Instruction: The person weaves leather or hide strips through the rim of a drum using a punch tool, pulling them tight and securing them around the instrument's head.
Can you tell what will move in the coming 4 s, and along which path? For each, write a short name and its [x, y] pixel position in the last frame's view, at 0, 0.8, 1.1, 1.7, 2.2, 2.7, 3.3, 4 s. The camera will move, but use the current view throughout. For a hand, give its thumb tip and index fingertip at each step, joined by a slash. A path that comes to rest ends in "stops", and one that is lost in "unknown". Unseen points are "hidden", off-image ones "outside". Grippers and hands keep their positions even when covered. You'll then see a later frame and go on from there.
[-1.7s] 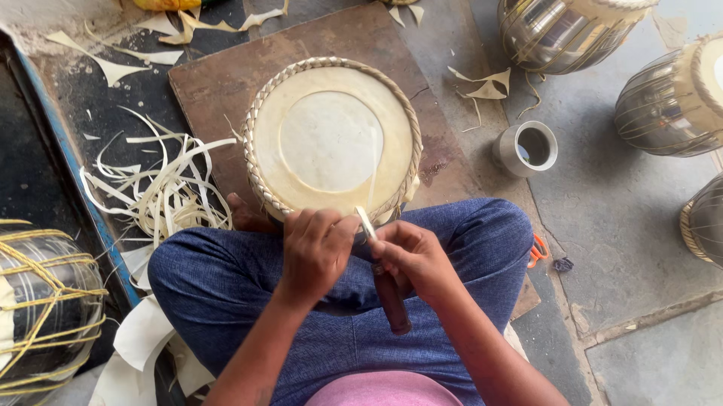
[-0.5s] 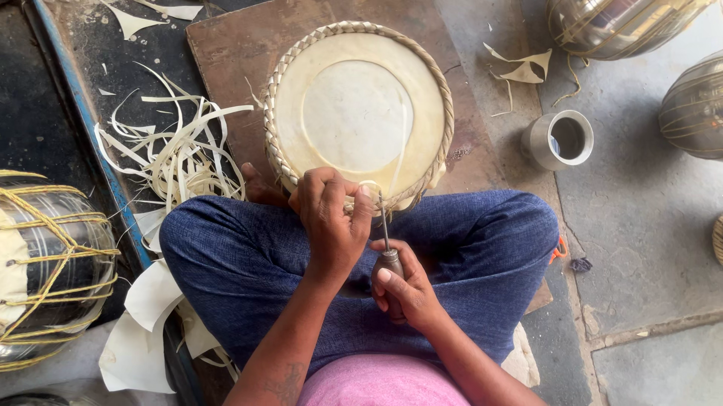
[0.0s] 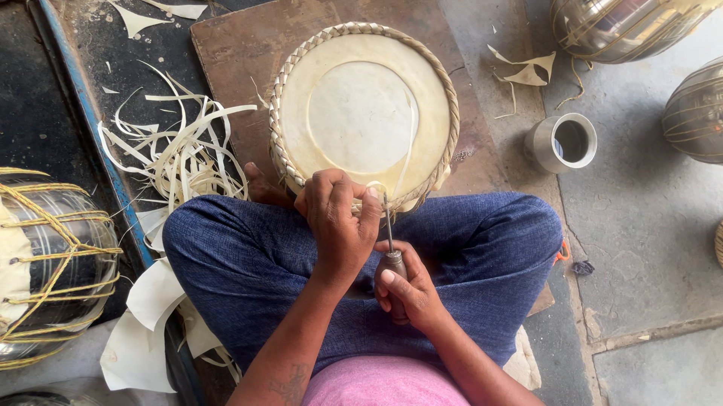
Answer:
wooden-handled awl: [393, 271] [398, 274] [392, 266] [375, 265] [396, 258] [396, 258] [386, 257] [480, 253]
thin cream hide strip: [376, 186] [382, 180] [385, 182] [387, 190] [385, 202] [390, 198] [408, 219] [408, 219]
left hand: [376, 192]/[364, 194] [380, 193]/[371, 194] [382, 198]/[374, 196] [373, 206]/[374, 197] [372, 209]/[373, 187] [380, 208]/[375, 191] [373, 202]/[367, 184] [395, 208]/[394, 195]
right hand: [384, 273]/[377, 246] [403, 278]/[381, 240] [379, 275]/[380, 241] [389, 266]/[381, 259] [401, 222]/[405, 234] [398, 211]/[393, 201] [400, 261]/[395, 244] [495, 279]/[486, 233]

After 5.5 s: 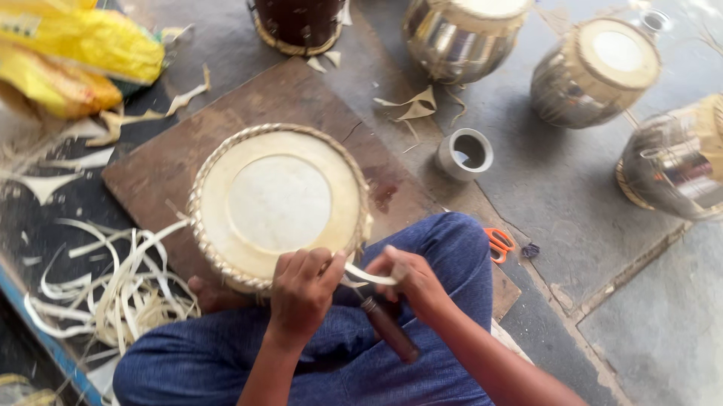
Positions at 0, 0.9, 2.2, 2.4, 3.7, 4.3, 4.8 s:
steel tabla drum with cream head and braided rim: [280, 208] [292, 208] [280, 193] [278, 196] [281, 192] [292, 197] [271, 197]
wooden-handled awl: [384, 321] [384, 321] [368, 311] [376, 320] [354, 319] stops
thin cream hide strip: [371, 276] [342, 266] [310, 236] [316, 238] [329, 280] [324, 286] [223, 126]
left hand: [336, 268]/[343, 255] [354, 278]/[346, 286] [324, 251]/[313, 255] [328, 253]/[320, 255] [308, 262]/[303, 248] [310, 274]/[305, 250] [246, 284]/[208, 241]
right hand: [384, 260]/[372, 277] [369, 286]/[343, 259] [360, 317]/[346, 287] [364, 304]/[342, 295] [381, 280]/[379, 294] [352, 270]/[356, 285] [367, 328]/[355, 307]

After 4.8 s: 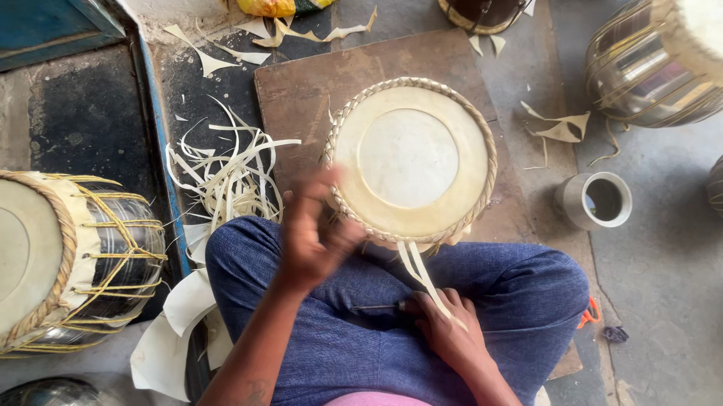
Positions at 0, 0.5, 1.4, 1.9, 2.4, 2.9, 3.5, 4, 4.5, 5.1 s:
steel tabla drum with cream head and braided rim: [409, 161] [410, 162] [384, 153] [388, 150] [386, 150] [385, 146] [401, 154] [401, 172] stops
wooden-handled awl: [409, 306] [413, 306] [455, 243] [446, 218] [433, 219] [436, 206] [427, 225] [426, 242] [433, 270] [433, 270]
thin cream hide strip: [429, 284] [429, 284] [429, 284] [429, 284] [429, 284] [429, 284] [429, 284] [429, 284] [413, 181] [423, 189]
left hand: [357, 228]/[340, 179] [397, 254]/[393, 218] [390, 129]/[372, 134] [402, 130]/[379, 144] [401, 129]/[380, 144] [401, 129]/[381, 141] [404, 158]/[382, 168] [415, 193]/[413, 188] [419, 213]/[424, 203] [421, 196]/[410, 194]
right hand: [419, 322]/[416, 298] [419, 315]/[418, 298] [452, 264]/[461, 224] [440, 235]/[451, 197] [427, 233]/[436, 200] [428, 218]/[442, 186] [438, 245]/[427, 206] [409, 262]/[427, 224] [473, 202]/[435, 232] [444, 207]/[431, 190]

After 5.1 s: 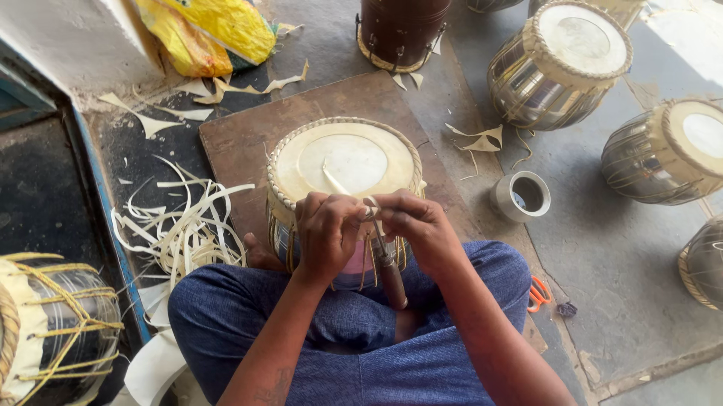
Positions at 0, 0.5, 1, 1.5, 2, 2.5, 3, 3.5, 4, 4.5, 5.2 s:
steel tabla drum with cream head and braided rim: [345, 192] [342, 189] [339, 189] [336, 193] [338, 195] [340, 195] [340, 197] [335, 195] [330, 191] [334, 186] [338, 189]
wooden-handled awl: [390, 276] [390, 276] [383, 261] [374, 279] [373, 282] [373, 281] [371, 284] [366, 287] [366, 287] [382, 268] [388, 305]
thin cream hide strip: [371, 208] [363, 209] [338, 179] [328, 176] [319, 189] [313, 190] [314, 190] [357, 216] [362, 213] [354, 195] [362, 196]
left hand: [365, 209]/[356, 208] [373, 213]/[371, 200] [368, 206]/[364, 206] [366, 209]/[361, 209] [364, 216]/[362, 219] [362, 215]/[361, 214] [363, 214]/[359, 215] [359, 215]/[354, 215] [354, 216]/[351, 211] [362, 200]/[357, 182] [352, 203]/[356, 187]
right hand: [388, 216]/[374, 204] [381, 215]/[375, 205] [375, 278]/[394, 254] [375, 295]/[364, 289] [363, 294]/[363, 285] [360, 294]/[360, 283] [353, 294]/[361, 281] [366, 217]/[365, 208] [375, 208]/[376, 202] [367, 256]/[369, 233] [387, 266]/[386, 264]

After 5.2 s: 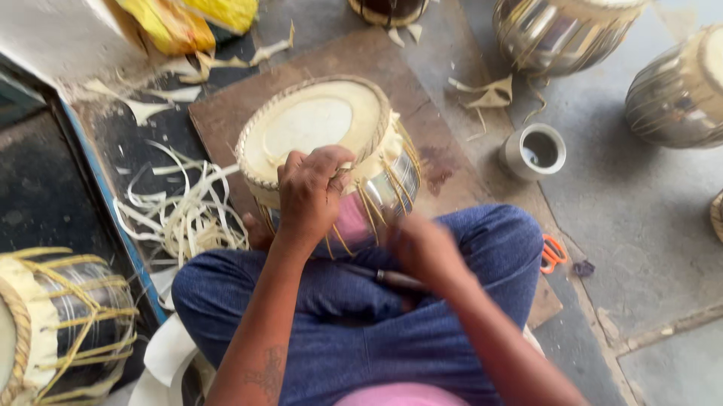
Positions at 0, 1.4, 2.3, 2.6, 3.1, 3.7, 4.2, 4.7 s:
steel tabla drum with cream head and braided rim: [330, 160] [355, 156] [345, 147] [352, 143] [350, 145] [354, 146] [349, 144] [343, 145]
wooden-handled awl: [393, 277] [393, 277] [378, 281] [420, 241] [433, 221] [443, 222] [425, 214] [397, 214]
thin cream hide strip: [345, 167] [399, 188] [376, 86] stops
left hand: [347, 175]/[348, 157] [369, 189]/[374, 169] [364, 160]/[346, 141] [360, 159]/[356, 135] [373, 164]/[368, 140] [393, 171]/[379, 152] [373, 158]/[370, 147] [362, 157]/[357, 148]
right hand: [391, 238]/[391, 235] [392, 208]/[393, 213] [384, 290]/[385, 276] [421, 271]/[413, 236] [421, 241]/[433, 200] [435, 247]/[443, 202] [419, 230]/[420, 199] [395, 227]/[398, 198]

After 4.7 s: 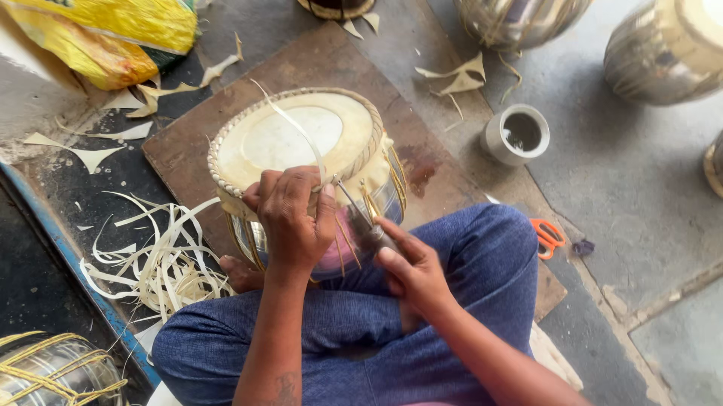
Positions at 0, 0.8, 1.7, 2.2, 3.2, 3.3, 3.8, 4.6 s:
steel tabla drum with cream head and braided rim: [306, 176] [308, 193] [315, 203] [314, 197] [305, 198] [307, 199] [307, 197] [298, 179]
wooden-handled awl: [381, 240] [375, 288] [375, 288] [375, 288] [369, 283] [367, 283] [365, 281] [379, 279]
thin cream hide strip: [298, 130] [358, 279] [340, 253] [326, 254] [289, 259] [292, 258] [298, 251] [290, 182]
left hand: [329, 185]/[323, 175] [341, 230]/[340, 223] [345, 226]/[336, 229] [351, 234]/[343, 220] [334, 227]/[329, 229] [334, 226]/[330, 230] [346, 223]/[340, 224] [322, 178]/[315, 170]
right hand: [381, 250]/[380, 216] [376, 286]/[374, 253] [361, 234]/[350, 211] [353, 240]/[331, 219] [358, 305]/[383, 284] [355, 305]/[381, 281] [353, 305]/[374, 278] [386, 308]/[377, 276]

